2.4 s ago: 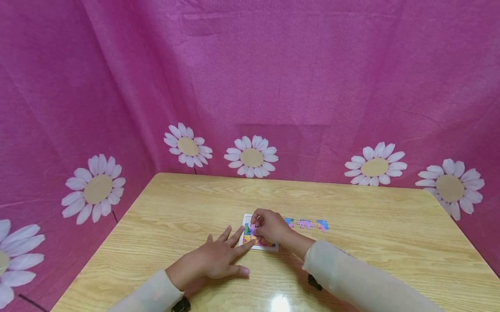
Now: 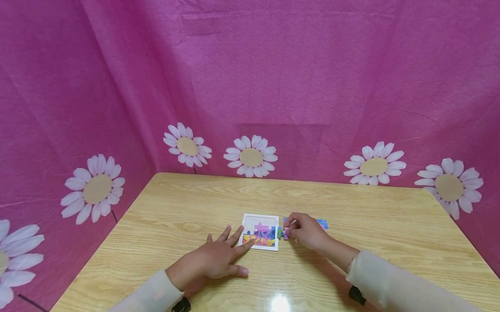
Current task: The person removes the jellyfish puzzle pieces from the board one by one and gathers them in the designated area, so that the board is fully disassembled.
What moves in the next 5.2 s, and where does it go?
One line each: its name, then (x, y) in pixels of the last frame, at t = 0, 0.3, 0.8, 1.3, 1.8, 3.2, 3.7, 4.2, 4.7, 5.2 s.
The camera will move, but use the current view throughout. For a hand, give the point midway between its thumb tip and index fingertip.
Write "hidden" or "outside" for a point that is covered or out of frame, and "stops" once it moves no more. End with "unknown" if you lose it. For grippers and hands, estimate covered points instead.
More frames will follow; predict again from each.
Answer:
right hand: (287, 228) (291, 230) (294, 232) (293, 233) (293, 233) (272, 224) (265, 228) (265, 228) (266, 226) (265, 224)

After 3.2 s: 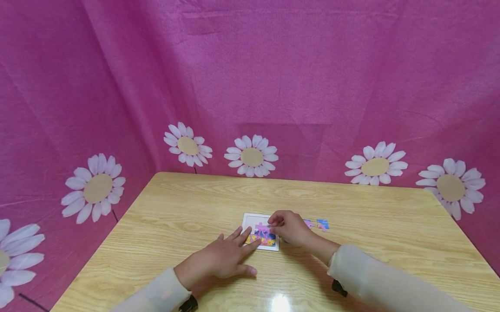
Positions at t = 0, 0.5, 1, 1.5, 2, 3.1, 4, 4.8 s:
pink jellyfish body puzzle piece: (263, 231) (261, 230) (261, 230) (261, 229) (260, 228) (269, 227) (295, 228) (309, 237)
right hand: (272, 224) (265, 228) (266, 228) (267, 226) (265, 224) (275, 223) (300, 229) (312, 233)

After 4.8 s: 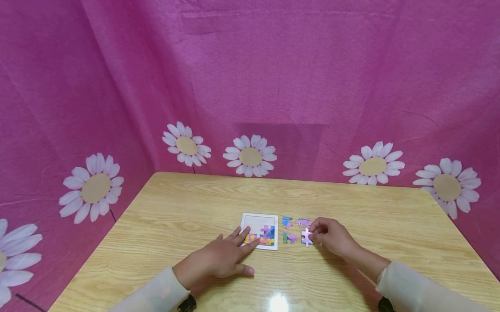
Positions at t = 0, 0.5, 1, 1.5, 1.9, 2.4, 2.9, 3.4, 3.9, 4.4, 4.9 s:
right hand: (310, 233) (309, 233) (309, 233) (308, 233) (305, 228) (291, 224) (278, 224) (274, 228) (274, 226) stops

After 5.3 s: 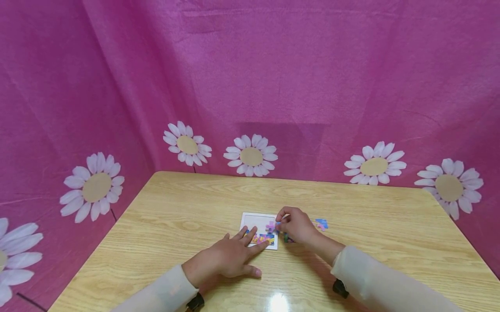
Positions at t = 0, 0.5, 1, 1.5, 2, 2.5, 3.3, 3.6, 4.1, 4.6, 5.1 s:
pink and dark blue puzzle piece: (273, 227) (284, 228) (297, 229) (314, 235) (327, 238) stops
right hand: (279, 222) (289, 223) (302, 226) (315, 230) (327, 234) (326, 234) (325, 235) (325, 235) (325, 235) (325, 233) (318, 229)

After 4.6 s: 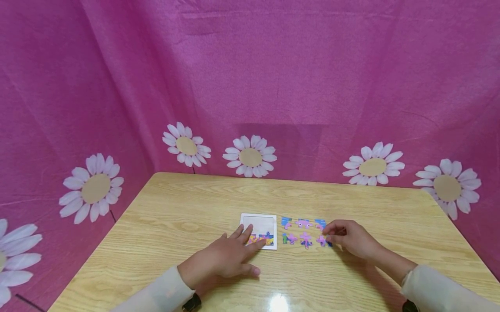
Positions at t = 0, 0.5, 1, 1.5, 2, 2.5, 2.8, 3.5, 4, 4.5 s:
left hand: (267, 252) (258, 254) (253, 256) (253, 256) unknown
right hand: (324, 233) (317, 229) (299, 227) (279, 225) (265, 227) (255, 231) (254, 234) (253, 236) (253, 233) (252, 231)

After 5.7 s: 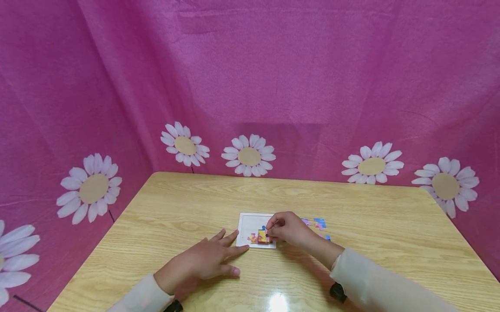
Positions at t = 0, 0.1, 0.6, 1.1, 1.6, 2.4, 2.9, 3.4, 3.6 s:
yellow corner puzzle piece: (263, 236) (266, 236) (279, 242) (284, 251) (286, 255) stops
right hand: (270, 228) (272, 229) (284, 236) (289, 243) (292, 248) (294, 249) (293, 248) (281, 241) (276, 238)

